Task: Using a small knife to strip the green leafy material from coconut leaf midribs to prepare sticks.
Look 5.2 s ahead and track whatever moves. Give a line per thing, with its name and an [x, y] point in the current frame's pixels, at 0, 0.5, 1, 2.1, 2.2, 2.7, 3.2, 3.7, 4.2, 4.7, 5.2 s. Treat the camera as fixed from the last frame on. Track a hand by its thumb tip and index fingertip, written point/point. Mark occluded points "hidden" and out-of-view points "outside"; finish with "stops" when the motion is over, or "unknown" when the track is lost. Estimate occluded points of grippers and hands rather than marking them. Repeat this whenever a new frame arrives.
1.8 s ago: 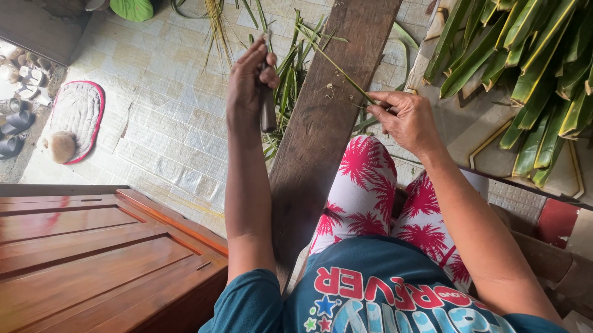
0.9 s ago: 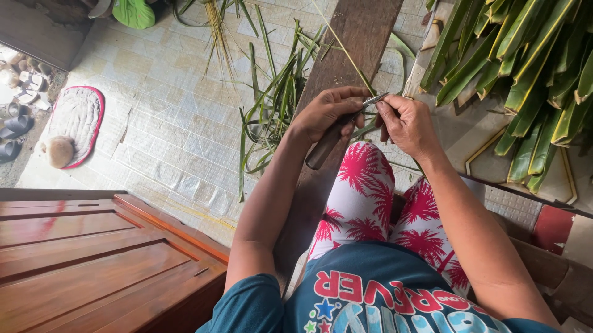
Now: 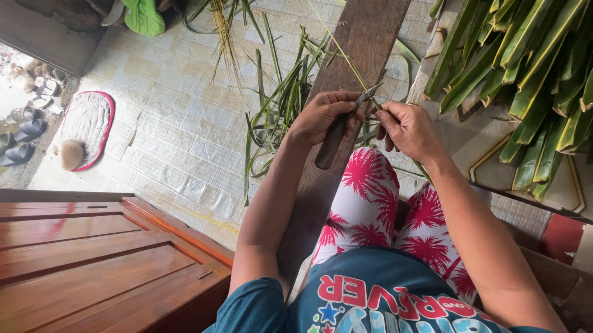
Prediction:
small knife with wooden handle: [342, 121] [343, 124] [327, 115] [339, 121] [338, 121] [336, 120] [311, 108] [325, 118] [340, 121] [338, 120] [309, 104]
thin coconut leaf midrib: [360, 81] [365, 88] [358, 91] [349, 83] [349, 84] [346, 85] [345, 95] [350, 78] [353, 85] [348, 87] [344, 92]
left hand: [355, 106]/[364, 98] [357, 106]/[368, 94] [338, 93]/[345, 82] [354, 104]/[356, 99] [353, 104]/[355, 99] [348, 104]/[353, 98] [319, 85]/[321, 80] [340, 97]/[346, 89] [355, 104]/[361, 95] [350, 100]/[353, 94] [312, 82]/[314, 77]
right hand: [377, 114]/[372, 121] [376, 111]/[377, 127] [372, 110]/[369, 115] [368, 106]/[365, 113] [367, 103]/[363, 110] [365, 107]/[359, 111] [361, 115]/[357, 119] [364, 104]/[362, 102] [367, 103]/[367, 103] [364, 103]/[362, 100] [363, 108]/[358, 103]

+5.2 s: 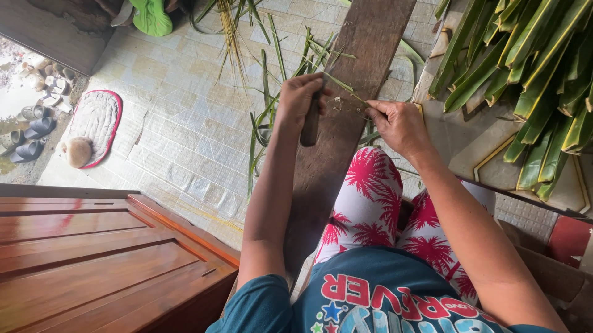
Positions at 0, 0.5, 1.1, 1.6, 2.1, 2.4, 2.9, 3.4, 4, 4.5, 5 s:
small knife with wooden handle: [314, 104] [336, 117] [341, 119] [334, 115] [339, 117] [335, 115] [314, 104] [345, 120] [317, 107] [339, 120] [321, 111]
thin coconut leaf midrib: [349, 92] [355, 77] [353, 84] [350, 83] [356, 81] [352, 84] [352, 90] [361, 83] [355, 89] [359, 85] [355, 89]
left hand: [317, 81]/[320, 77] [351, 99]/[358, 88] [354, 101]/[360, 92] [343, 91]/[349, 85] [352, 99]/[359, 88] [349, 97]/[354, 88] [321, 82]/[324, 73] [358, 103]/[366, 93] [327, 85]/[332, 74] [353, 103]/[361, 95] [331, 86]/[336, 77]

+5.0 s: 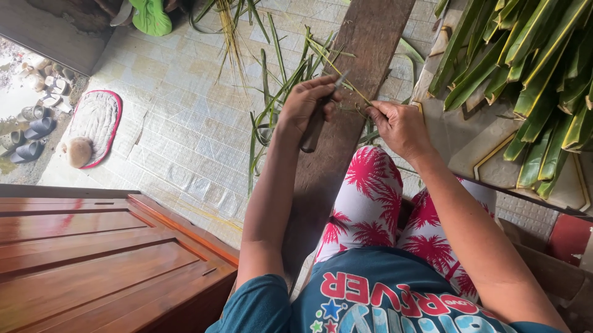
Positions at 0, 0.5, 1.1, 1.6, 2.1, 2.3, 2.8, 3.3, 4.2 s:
small knife with wooden handle: [320, 111] [338, 119] [312, 104] [336, 117] [345, 119] [346, 119] [345, 120] [344, 120] [350, 119]
left hand: [330, 86]/[334, 76] [353, 102]/[360, 93] [319, 80]/[323, 69] [350, 97]/[358, 86] [356, 102]/[362, 95] [358, 103]/[363, 95] [357, 103]/[362, 95] [356, 101]/[360, 93] [363, 101]/[365, 95]
right hand: [369, 106]/[368, 103] [374, 103]/[369, 102] [371, 106]/[366, 102] [374, 102]/[368, 100] [374, 107]/[372, 102] [373, 107]/[373, 103] [373, 106]/[373, 101] [367, 111]/[371, 100] [375, 104]/[375, 114]

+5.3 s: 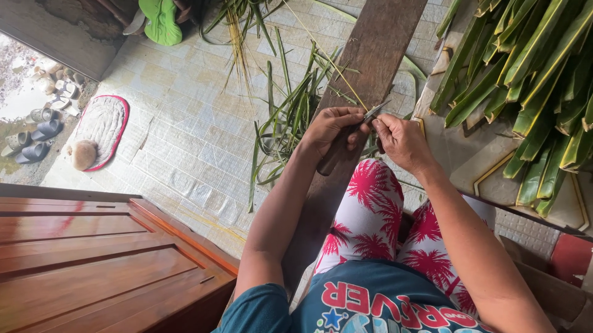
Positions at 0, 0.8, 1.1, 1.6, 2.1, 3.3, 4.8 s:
small knife with wooden handle: [347, 133] [306, 114] [296, 118] [352, 136] [346, 132] [348, 135] [353, 135]
thin coconut leaf midrib: [358, 98] [350, 114] [351, 114] [362, 98] [360, 99] [361, 101] [365, 97]
left hand: [362, 116]/[365, 113] [313, 90]/[316, 86] [297, 87]/[301, 79] [368, 119]/[374, 112] [361, 115]/[367, 110] [363, 117]/[370, 112] [369, 117]/[374, 111]
right hand: [377, 124]/[377, 135] [368, 131]/[365, 142] [372, 128]/[370, 141] [376, 117]/[380, 142] [376, 118]/[381, 143] [378, 120]/[382, 143] [381, 120]/[381, 135]

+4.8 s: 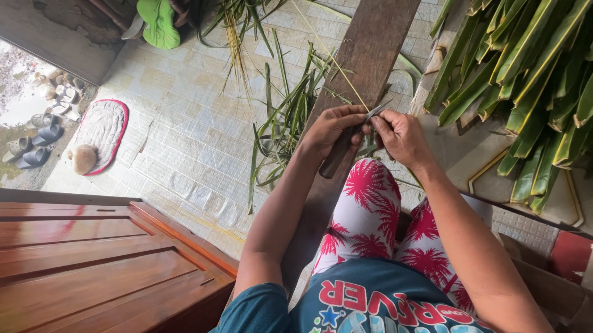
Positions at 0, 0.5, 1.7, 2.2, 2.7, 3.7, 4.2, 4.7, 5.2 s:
small knife with wooden handle: [348, 135] [346, 133] [331, 134] [322, 126] [337, 135] [321, 130] [338, 135] [333, 134] [304, 117]
thin coconut leaf midrib: [359, 97] [357, 98] [350, 98] [352, 104] [352, 103] [362, 100] [354, 102] [352, 103] [351, 109]
left hand: [364, 116]/[368, 110] [361, 114]/[363, 112] [347, 113]/[353, 107] [336, 102]/[340, 96] [353, 117]/[359, 113] [338, 106]/[346, 96] [353, 116]/[359, 109] [350, 114]/[356, 110] [309, 93]/[311, 87]
right hand: [375, 119]/[376, 134] [376, 117]/[376, 131] [368, 127]/[364, 125] [363, 129]/[363, 122] [363, 121]/[363, 124] [373, 116]/[371, 131] [367, 121]/[366, 119] [363, 125]/[360, 123] [367, 128]/[363, 123]

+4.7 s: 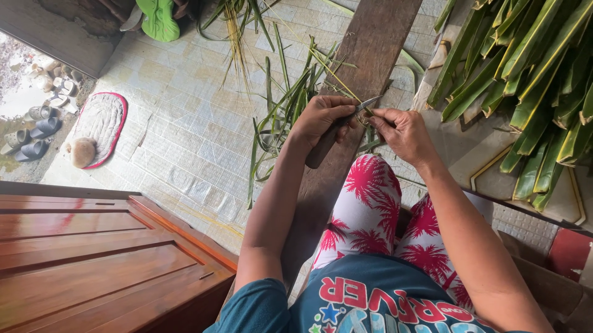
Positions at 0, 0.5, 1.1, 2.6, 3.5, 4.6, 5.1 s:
small knife with wooden handle: [335, 128] [306, 110] [337, 128] [315, 114] [345, 129] [322, 123] [320, 120]
left hand: [353, 107]/[359, 103] [312, 86]/[314, 80] [353, 107]/[358, 102] [327, 91]/[329, 87] [360, 109]/[364, 102] [335, 100]/[341, 93] [333, 97]/[338, 88]
right hand: [366, 119]/[363, 116] [370, 122]/[365, 117] [367, 117]/[364, 109] [368, 119]/[364, 111] [369, 115]/[366, 115] [372, 121]/[367, 119] [372, 122]/[367, 130]

